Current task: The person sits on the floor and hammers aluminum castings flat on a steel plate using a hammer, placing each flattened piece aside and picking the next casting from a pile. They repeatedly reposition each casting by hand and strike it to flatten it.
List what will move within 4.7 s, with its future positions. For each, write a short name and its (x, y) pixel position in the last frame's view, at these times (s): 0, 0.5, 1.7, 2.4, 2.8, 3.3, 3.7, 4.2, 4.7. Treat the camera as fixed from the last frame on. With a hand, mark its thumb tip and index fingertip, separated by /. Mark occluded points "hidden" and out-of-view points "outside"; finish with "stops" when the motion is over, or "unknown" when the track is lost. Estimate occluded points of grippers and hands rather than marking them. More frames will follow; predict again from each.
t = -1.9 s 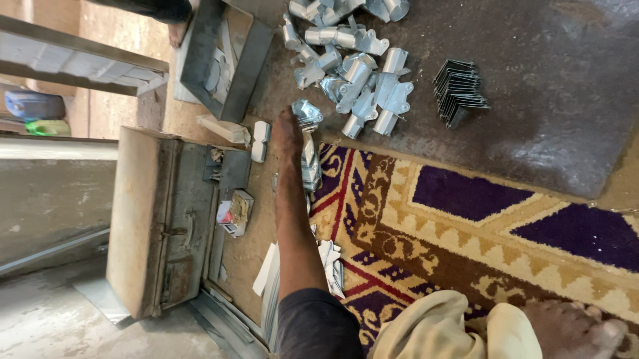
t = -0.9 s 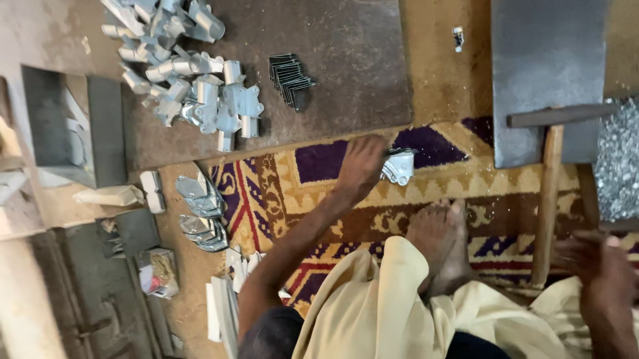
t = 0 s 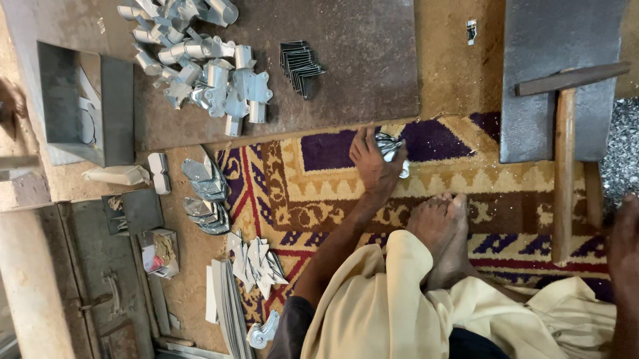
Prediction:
stack of triangular metal plates: (391, 152) (382, 154) (414, 142) (422, 152) (422, 148) (422, 150) (423, 151) (422, 150) (418, 149)
left hand: (409, 139)/(370, 114) (410, 161)/(357, 137) (420, 152)/(398, 121) (428, 181)/(422, 144) (420, 169)/(412, 137) (407, 162)/(405, 135) (405, 159)/(400, 134) (402, 154)/(398, 133) (398, 175)/(392, 137)
right hand: (621, 200)/(615, 206) (616, 199)/(615, 197) (607, 201)/(625, 194) (618, 199)/(622, 194) (617, 198)/(624, 193) (638, 201)/(631, 204) outside/(633, 208) stops

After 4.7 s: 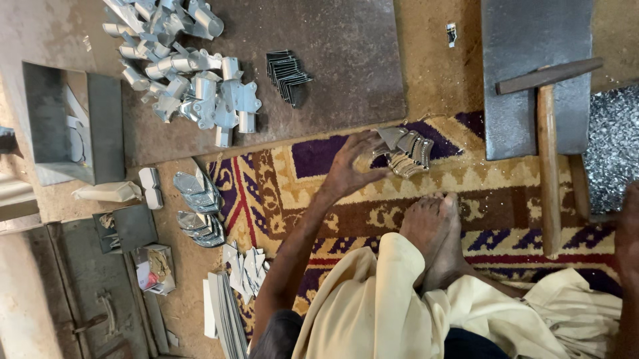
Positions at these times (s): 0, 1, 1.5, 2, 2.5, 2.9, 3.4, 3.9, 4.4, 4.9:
wooden-handled hammer: (547, 130) (547, 130) (547, 130) (547, 130) (547, 130) (566, 137) (574, 172) (568, 184) (574, 185) (574, 187)
stack of triangular metal plates: (406, 151) (360, 149) stops
triangular metal plate: hidden hidden hidden (371, 146) (438, 111) (496, 92) (503, 101) (502, 96) (503, 106) (503, 107)
left hand: (390, 178)/(382, 140) (383, 158)/(339, 126) (378, 152)/(347, 124) (364, 140)/(362, 146) (423, 112)/(424, 101) (480, 87)/(474, 79) (488, 92)/(484, 87) (485, 93)/(479, 89) (486, 100)/(485, 94) (484, 103)/(486, 95)

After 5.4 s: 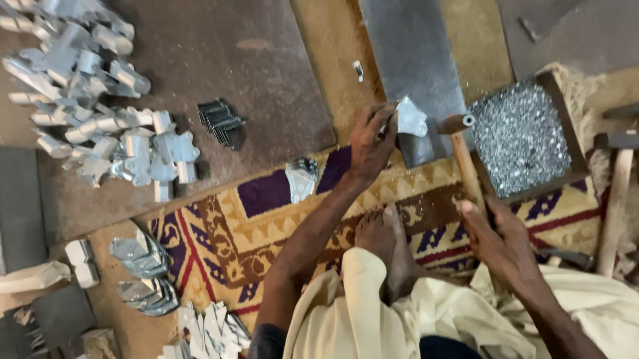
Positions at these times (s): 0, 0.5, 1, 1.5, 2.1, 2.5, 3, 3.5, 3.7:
wooden-handled hammer: (464, 163) (467, 173) (462, 162) (462, 162) (462, 162) (472, 160) (480, 177) (472, 177) (478, 170)
triangular metal plate: (410, 117) (408, 120) (374, 129) (383, 126) (389, 117) (413, 119) (415, 123) (417, 124) (413, 118)
left hand: (398, 115)/(397, 105) (392, 117)/(391, 106) (360, 123)/(363, 113) (370, 123)/(368, 123) (374, 117)/(370, 108) (399, 114)/(396, 115) (403, 121)/(401, 110) (403, 128)/(406, 111) (400, 120)/(403, 103)
right hand: (464, 210)/(462, 214) (467, 202)/(464, 206) (488, 139)/(501, 133) (519, 155)/(519, 150) (425, 151)/(429, 139) (467, 189)/(475, 192) (484, 208)/(476, 225) (474, 199)/(479, 200) (478, 212)/(473, 212)

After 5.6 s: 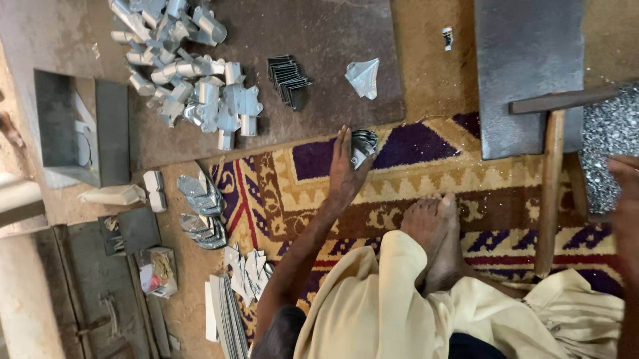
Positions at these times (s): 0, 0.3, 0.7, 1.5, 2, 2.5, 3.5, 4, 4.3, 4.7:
wooden-handled hammer: (554, 150) (554, 150) (549, 156) (579, 181) (546, 176) outside (561, 157) (561, 157) (561, 157) (573, 162)
triangular metal plate: hidden (357, 155) (441, 119) (507, 106) (507, 110) (503, 105) (444, 110) (454, 103) (462, 95) (500, 97)
left hand: (377, 158)/(349, 128) (347, 149)/(339, 139) (427, 119)/(426, 108) (493, 98)/(491, 87) (492, 103)/(494, 91) (485, 101)/(497, 78) (431, 102)/(428, 96) (441, 102)/(437, 102) (446, 95)/(441, 91) (484, 92)/(480, 83)

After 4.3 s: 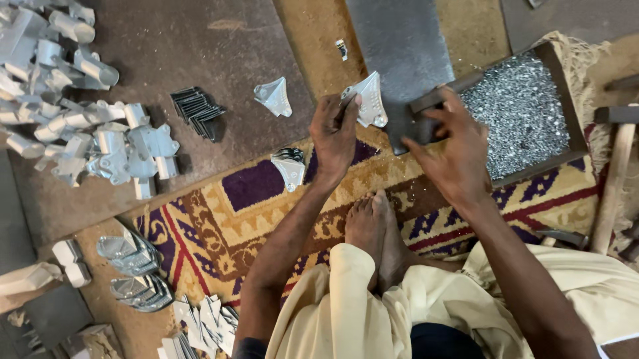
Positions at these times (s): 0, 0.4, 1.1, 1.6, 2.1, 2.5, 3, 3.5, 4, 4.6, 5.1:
wooden-handled hammer: (459, 135) (471, 140) (448, 160) (488, 157) (454, 148) (449, 139) (448, 143) (448, 143) (448, 143) (482, 145) (480, 169)
triangular metal plate: (367, 101) (398, 98) (405, 102) (400, 99) (358, 96) (274, 97) stops
triangular metal plate: hidden hidden hidden hidden hidden hidden hidden hidden (341, 131) (404, 102) (404, 106)
left hand: (356, 102)/(351, 99) (387, 94)/(381, 86) (395, 100)/(396, 84) (391, 96)/(390, 80) (351, 94)/(341, 95) (279, 90)/(245, 81) (318, 164)/(273, 144) (307, 171)/(276, 152) (332, 128)/(332, 125) (390, 95)/(387, 94) (392, 98)/(389, 94)
right hand: (413, 143)/(445, 100) (461, 170)/(469, 176) (463, 185)/(462, 190) (479, 194)/(470, 199) (455, 172)/(453, 196) (451, 163)/(446, 181) (500, 133)/(504, 136) (524, 147)/(519, 147) (419, 130)/(425, 118) (469, 175)/(468, 185) (479, 198)/(468, 207)

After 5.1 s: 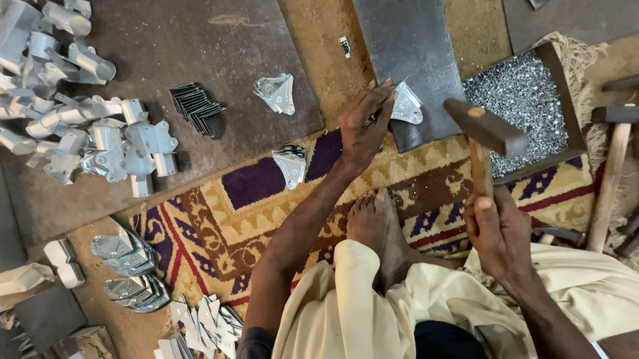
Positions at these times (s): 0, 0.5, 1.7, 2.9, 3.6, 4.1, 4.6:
wooden-handled hammer: (481, 168) (478, 163) (456, 165) (462, 145) (467, 143) (474, 162) (480, 161)
triangular metal plate: (405, 104) (406, 105) (404, 106) (369, 112) (403, 98) (411, 104) (412, 104)
left hand: (394, 96)/(391, 92) (393, 97)/(390, 94) (385, 107)/(383, 91) (360, 109)/(355, 109) (390, 97)/(387, 87) (400, 101)/(400, 87) (399, 104)/(402, 87)
right hand: (481, 196)/(469, 205) (481, 198)/(467, 208) (455, 186)/(450, 206) (508, 126)/(503, 122) (461, 172)/(466, 177) (480, 195)/(467, 207) (467, 188)/(480, 180)

